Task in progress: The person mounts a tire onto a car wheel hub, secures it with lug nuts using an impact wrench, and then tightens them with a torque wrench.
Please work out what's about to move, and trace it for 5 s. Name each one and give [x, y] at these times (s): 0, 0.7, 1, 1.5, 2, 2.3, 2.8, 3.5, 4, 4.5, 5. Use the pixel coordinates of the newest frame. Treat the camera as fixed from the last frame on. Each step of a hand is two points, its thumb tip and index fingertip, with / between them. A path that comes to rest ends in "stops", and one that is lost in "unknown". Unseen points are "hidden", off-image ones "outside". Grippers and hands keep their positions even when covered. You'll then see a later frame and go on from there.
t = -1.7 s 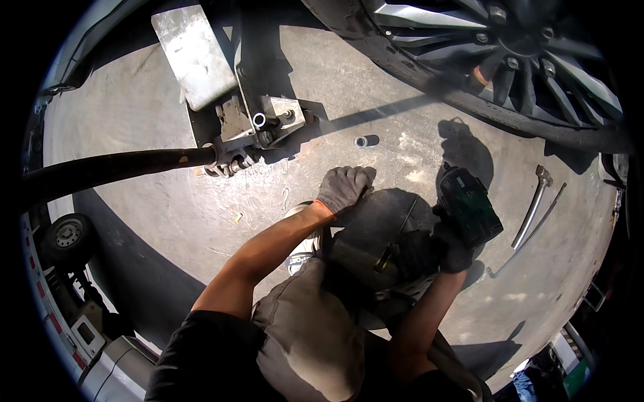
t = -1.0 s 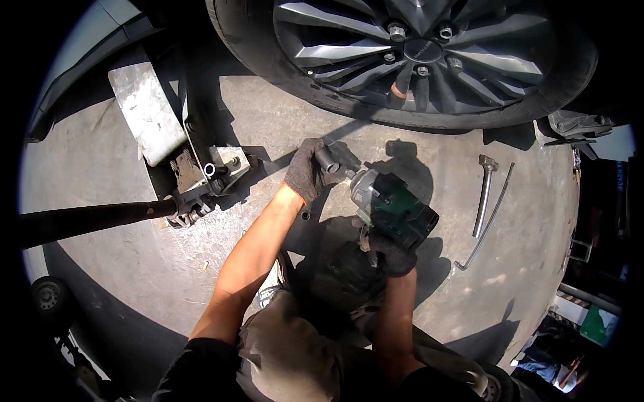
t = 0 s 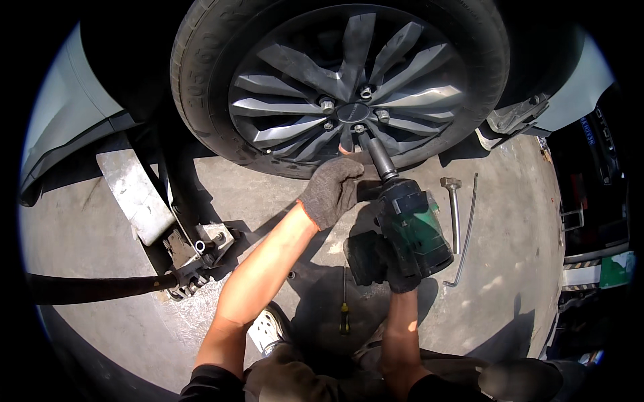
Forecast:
green cordless impact wrench: [411, 227] [403, 201] [399, 200] [395, 195] [401, 181] [371, 221] [342, 199] [345, 191] [345, 177] [352, 187] [355, 190]
long dark socket: [380, 158] [382, 125] [381, 124] [378, 121] [375, 115] [356, 152] [330, 116] [333, 113] [328, 105] [332, 110] [334, 113]
left hand: [359, 167]/[369, 155] [386, 135]/[393, 137] [393, 131]/[392, 136] [392, 124]/[395, 132] [391, 123]/[393, 131] [365, 161]/[370, 165] [324, 122]/[346, 131] [336, 116]/[341, 121] [337, 107]/[342, 112] [339, 117]/[342, 125] [341, 119]/[343, 130]
right hand: [374, 244]/[380, 222] [374, 210]/[383, 194] [370, 205]/[381, 189] [374, 202]/[384, 184] [370, 203]/[373, 186] [353, 223]/[361, 206] [340, 210]/[345, 189] [345, 202]/[346, 184] [344, 195]/[336, 178] [356, 197]/[342, 183] [334, 209]/[332, 190]

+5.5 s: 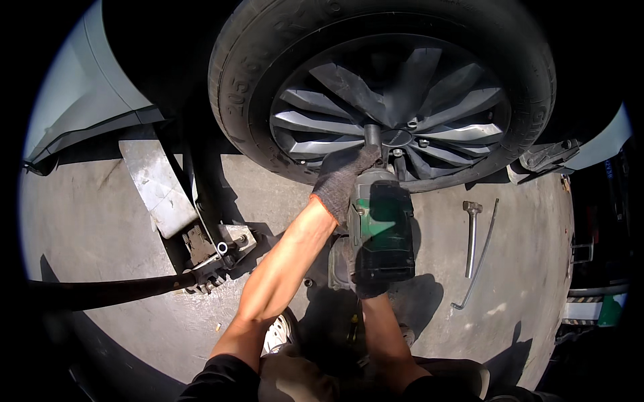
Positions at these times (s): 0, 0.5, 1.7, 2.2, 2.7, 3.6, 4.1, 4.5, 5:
green cordless impact wrench: [382, 225] [430, 256] [448, 264] stops
long dark socket: [372, 136] hidden [392, 147] [379, 143] [379, 143] [379, 143] [379, 143] [397, 133] [377, 174]
metal sledge hammer: [472, 235] [472, 235] [471, 227] [518, 286] [424, 213] [359, 263] [421, 229] [358, 286] [352, 287]
left hand: [373, 146]/[378, 150] [395, 122]/[394, 132] [364, 133]/[373, 139] [324, 123]/[358, 156] [296, 147]/[327, 175] [398, 51]/[364, 76] [299, 82]/[301, 112] [379, 121]/[376, 127] [363, 138]/[352, 138]
right hand: [351, 242]/[355, 225] [404, 243]/[419, 230] [462, 250]/[469, 246] [505, 306]/[505, 287] [407, 223]/[408, 223] [345, 225]/[350, 232] [408, 208]/[394, 195] [342, 270]/[344, 274] [334, 272]/[336, 275]

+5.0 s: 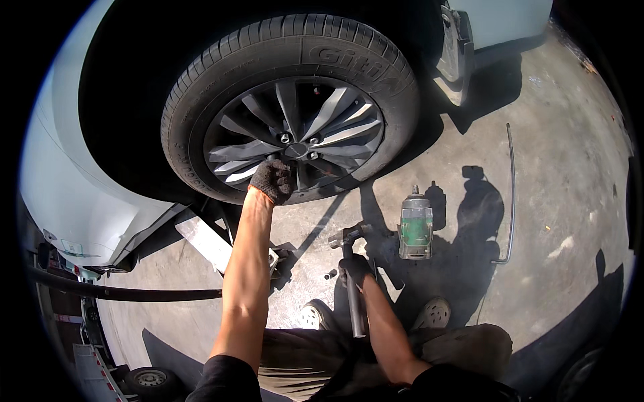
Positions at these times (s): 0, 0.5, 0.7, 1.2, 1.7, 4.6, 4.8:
long dark socket: [296, 184] [313, 205] [319, 212] [333, 211] hidden [246, 221] [246, 221]
short chrome socket: [329, 275] [329, 275] [329, 275] [329, 275] hidden [289, 134] [323, 124]
metal sledge hammer: [351, 273] [365, 258] [348, 272] stops
long L-shaped wrench bar: [512, 196] [512, 196] [512, 196] [514, 191] [494, 207] [414, 131] [446, 131]
left hand: [287, 161]/[279, 165] [294, 194]/[299, 203] [314, 194]/[317, 202] [328, 195]/[338, 200] [333, 256]/[326, 255] [297, 142]/[307, 142] [276, 198]/[276, 200]
right hand: [339, 265]/[342, 267] [353, 262]/[356, 258] [377, 312]/[378, 310] [500, 269]/[501, 265] [487, 274]/[481, 270] [492, 83]/[501, 80] [499, 92]/[507, 88]

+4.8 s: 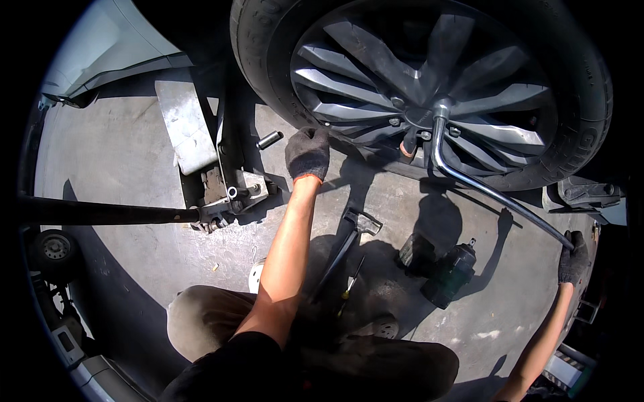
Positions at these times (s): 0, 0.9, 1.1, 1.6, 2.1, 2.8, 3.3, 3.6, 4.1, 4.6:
long dark socket: [269, 140] [367, 195] [403, 217] hidden hidden hidden hidden hidden hidden hidden
short chrome socket: [442, 110] [408, 120] [410, 129] [401, 118] [395, 110] [392, 103] [391, 106] [419, 113] [418, 146] [417, 145]
long L-shaped wrench bar: [497, 196] [476, 205] [481, 209] [501, 212] [500, 214] [490, 209] [488, 206] [520, 214] [523, 221] [514, 224]
left hand: [314, 133]/[309, 133] [306, 156]/[306, 163] [389, 162]/[395, 154] [396, 139]/[424, 161] [416, 120]/[437, 153] [398, 122]/[426, 151] [404, 123]/[418, 152] [410, 146]/[407, 156] [396, 166]/[398, 182] [399, 165]/[403, 174]
right hand: [563, 228]/[568, 229] [557, 252]/[562, 254] [550, 259]/[557, 266] [540, 247]/[545, 249] [530, 248]/[531, 245] [513, 241]/[516, 239] [525, 244]/[528, 242] [577, 261]/[585, 258] [600, 261]/[603, 255] [598, 271]/[597, 265]

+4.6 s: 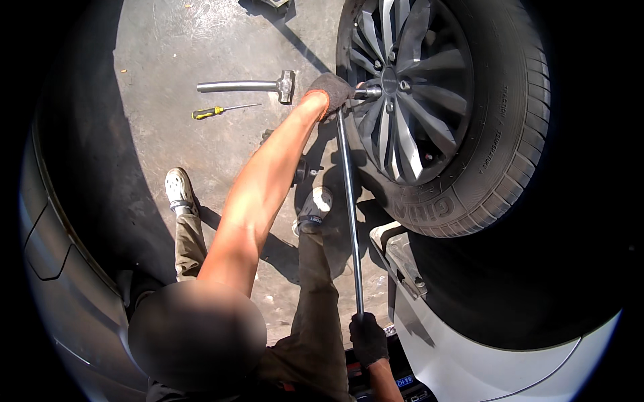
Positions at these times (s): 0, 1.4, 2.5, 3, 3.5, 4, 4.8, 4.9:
short chrome socket: [373, 91] [370, 88] [374, 61] [370, 73] [360, 59] [352, 47] [366, 64] [364, 65]
long L-shaped wrench bar: [350, 201] [347, 200] [365, 194] [345, 170] [330, 152] [322, 136] [337, 159] [337, 168]
left hand: [352, 91]/[346, 98] [338, 122]/[336, 130] [345, 72]/[348, 78] [352, 73]/[350, 70] [347, 68]/[339, 78] [342, 67]/[337, 79] [349, 75]/[341, 80] [342, 78]/[332, 84]
right hand: [356, 321]/[360, 319] [343, 279]/[346, 283] [383, 363]/[385, 346] [341, 256]/[345, 267] [326, 226]/[329, 231] [318, 213]/[323, 214] [331, 239]/[336, 243] [335, 254]/[340, 261]

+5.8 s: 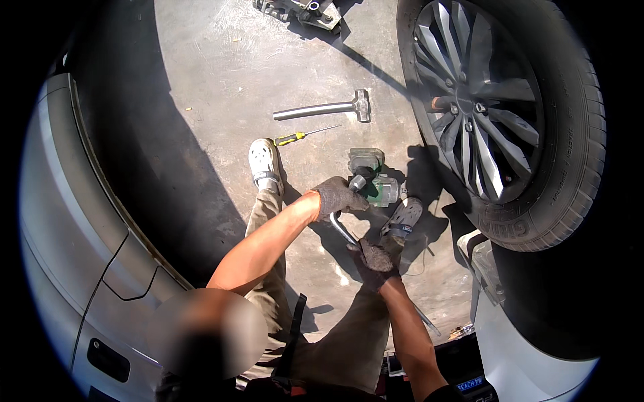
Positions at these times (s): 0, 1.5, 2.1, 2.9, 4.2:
long dark socket: [359, 182] hidden [448, 122] [452, 126] hidden
long L-shaped wrench bar: [368, 255] [357, 260] [418, 229] [421, 226] [405, 198]
left hand: [363, 201]/[352, 205] [345, 183]/[345, 177] [444, 126]/[433, 122] [456, 127]/[449, 123] [458, 110]/[434, 107]
right hand: [352, 253]/[360, 252] [338, 255]/[351, 258] [417, 305]/[423, 312] [420, 294]/[422, 301] [404, 245]/[408, 247]

